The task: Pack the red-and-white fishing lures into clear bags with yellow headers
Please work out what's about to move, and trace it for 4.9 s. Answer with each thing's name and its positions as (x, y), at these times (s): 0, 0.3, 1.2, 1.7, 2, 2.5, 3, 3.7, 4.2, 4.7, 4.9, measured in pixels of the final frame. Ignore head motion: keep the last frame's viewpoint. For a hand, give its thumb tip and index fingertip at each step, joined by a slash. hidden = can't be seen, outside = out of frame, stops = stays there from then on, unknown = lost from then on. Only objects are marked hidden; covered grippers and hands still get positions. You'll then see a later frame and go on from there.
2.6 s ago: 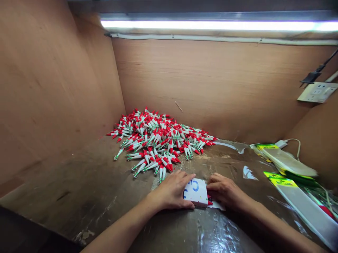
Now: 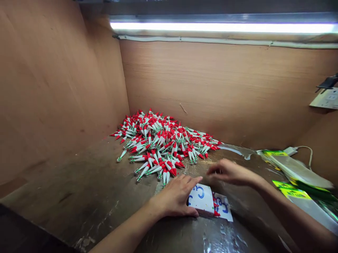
white cardboard sleeve with blue lettering: (205, 200) (204, 199) (204, 200) (206, 199) (206, 198) (214, 199) (218, 203) stops
clear bag with yellow header: (309, 208) (309, 208) (309, 208) (309, 208) (309, 208) (309, 208) (280, 221) (237, 240) (253, 244) (248, 226) outside
red-and-white fishing lure: hidden (183, 128) (225, 148) (238, 173) (223, 192) (229, 195) (229, 195) hidden hidden hidden hidden
left hand: (199, 218)/(202, 178) (200, 220)/(203, 176) (195, 220)/(204, 181) (195, 215)/(206, 181) (196, 214)/(207, 180) (205, 213)/(210, 191) (213, 205)/(211, 179) (204, 190)/(201, 195) (205, 189)/(202, 199) (214, 194)/(213, 199) (211, 197)/(209, 198)
right hand: (208, 174)/(206, 176) (183, 130)/(184, 129) (235, 154)/(233, 157) (250, 178)/(247, 172) (227, 192)/(225, 191) (268, 194)/(266, 189) unknown

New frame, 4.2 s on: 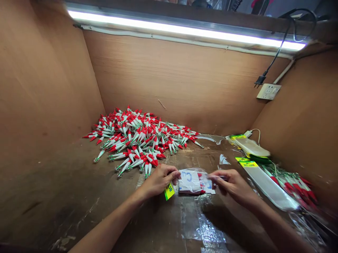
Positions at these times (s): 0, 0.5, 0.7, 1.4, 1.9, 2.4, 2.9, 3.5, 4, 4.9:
white cardboard sleeve with blue lettering: (193, 182) (193, 182) (193, 182) (183, 192) (210, 195) (211, 191) (208, 194) (212, 198) (209, 201) (207, 202)
clear bag with yellow header: (187, 182) (194, 179) (191, 187) (171, 168) (171, 178) (172, 191) (170, 201) (176, 198) (178, 195) (183, 194)
left hand: (179, 171)/(178, 180) (186, 174)/(186, 178) (184, 176)/(184, 178) (171, 160)/(170, 167) (174, 169)/(172, 176) (177, 182)/(172, 189) (204, 212)/(193, 190) (187, 199)/(190, 201) (194, 213)/(200, 210) (194, 196)/(193, 200)
right hand: (214, 180)/(213, 188) (253, 185)/(246, 177) (207, 174)/(204, 174) (188, 206)/(174, 180) (211, 210)/(211, 190) (227, 204)/(212, 180) (223, 206)/(209, 183) (231, 211)/(212, 184) (225, 213)/(208, 188) (221, 217)/(205, 186)

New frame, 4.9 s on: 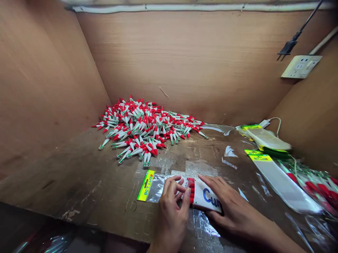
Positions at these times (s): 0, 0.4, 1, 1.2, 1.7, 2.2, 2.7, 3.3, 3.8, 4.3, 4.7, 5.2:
white cardboard sleeve with blue lettering: (202, 194) (200, 195) (197, 194) (200, 198) (191, 156) (168, 169) (175, 150) (200, 157) (213, 152) stops
clear bag with yellow header: (161, 188) (164, 187) (166, 190) (163, 187) (178, 173) (181, 183) (176, 184) (179, 182) (183, 167) stops
left hand: (186, 188)/(186, 191) (202, 211)/(206, 213) (207, 234)/(208, 202) (200, 217)/(195, 176) (203, 178)/(203, 150) (175, 166)/(200, 150) (170, 161)/(196, 152) (169, 141)/(196, 149) (189, 165)/(190, 164) (191, 161)/(189, 160) (189, 155)/(187, 161) (187, 152)/(185, 154)
right hand: (215, 210)/(200, 178) (212, 212)/(197, 181) (212, 212)/(198, 185) (211, 213)/(199, 185) (223, 167)/(234, 118) (190, 143)/(186, 142) (193, 135)/(192, 133) (195, 145)/(191, 140) (194, 138)/(193, 133) (192, 142)/(192, 145) (189, 147)/(190, 148) (189, 145)/(188, 147)

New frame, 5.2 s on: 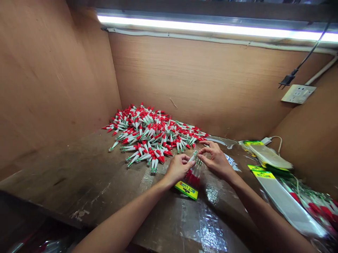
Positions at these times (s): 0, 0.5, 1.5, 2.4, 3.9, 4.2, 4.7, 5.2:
clear bag with yellow header: (192, 176) (192, 172) (189, 177) (189, 177) (190, 189) (189, 186) (190, 185) (191, 178)
left hand: (196, 161)/(194, 163) (195, 160)/(192, 161) (195, 161)/(191, 162) (195, 162)/(191, 162) (194, 166)/(190, 159) (196, 172)/(190, 155) (199, 179)/(194, 178) (200, 173)/(191, 171)
right hand: (199, 155)/(198, 156) (201, 154)/(198, 156) (200, 156)/(197, 155) (200, 158)/(198, 158) (194, 165)/(189, 164) (194, 164)/(190, 162) (195, 161)/(192, 160) (198, 158)/(194, 158)

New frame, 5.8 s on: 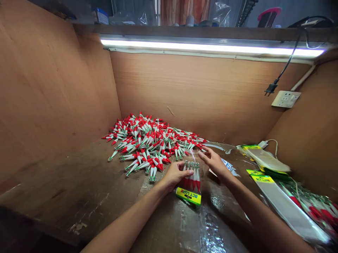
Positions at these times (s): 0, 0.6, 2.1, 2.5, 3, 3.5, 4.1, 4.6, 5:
clear bag with yellow header: (191, 181) (185, 185) (194, 190) (199, 200) (192, 206) (192, 210) (191, 214) (193, 213) (186, 220)
left hand: (196, 173)/(195, 167) (190, 163)/(188, 167) (193, 162)/(193, 161) (199, 171)/(199, 171) (198, 181)/(195, 182) (197, 198)/(203, 182) (195, 197)/(201, 188) (188, 217)/(198, 188) (204, 212)/(208, 191)
right hand: (198, 153)/(198, 149) (193, 165)/(192, 164) unknown

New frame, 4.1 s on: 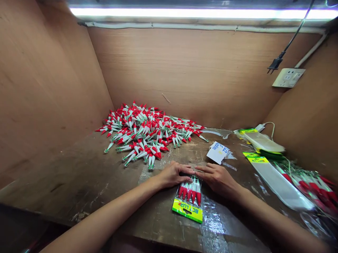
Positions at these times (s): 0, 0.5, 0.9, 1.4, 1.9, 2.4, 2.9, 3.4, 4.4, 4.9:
white cardboard sleeve with blue lettering: (218, 153) (218, 153) (220, 152) (201, 153) (177, 174) (177, 169) (174, 171) (178, 173) stops
clear bag with yellow header: (189, 196) (191, 195) (184, 201) (86, 176) (80, 175) stops
red-and-white fishing lure: (201, 137) (201, 137) (201, 137) (201, 137) (199, 135) (206, 146) (185, 178) stops
red-and-white fishing lure: hidden hidden hidden hidden hidden hidden hidden (143, 154) (188, 150) (191, 167)
left hand: (193, 181)/(198, 173) (186, 200)/(195, 173) (202, 193)/(206, 175) (98, 160)/(104, 150) (185, 181)/(174, 156) (175, 181)/(179, 156) (176, 185)/(181, 156) (175, 183)/(184, 178) (174, 186)/(181, 161) (174, 185)/(181, 158)
right hand: (202, 177)/(194, 175) (214, 185)/(205, 181) (225, 161)/(220, 155) (211, 153)/(213, 153) (199, 137)/(203, 135) (204, 144)/(202, 139) (185, 177)/(183, 180) (149, 155)/(148, 157) (189, 153)/(191, 154) (196, 167)/(195, 167)

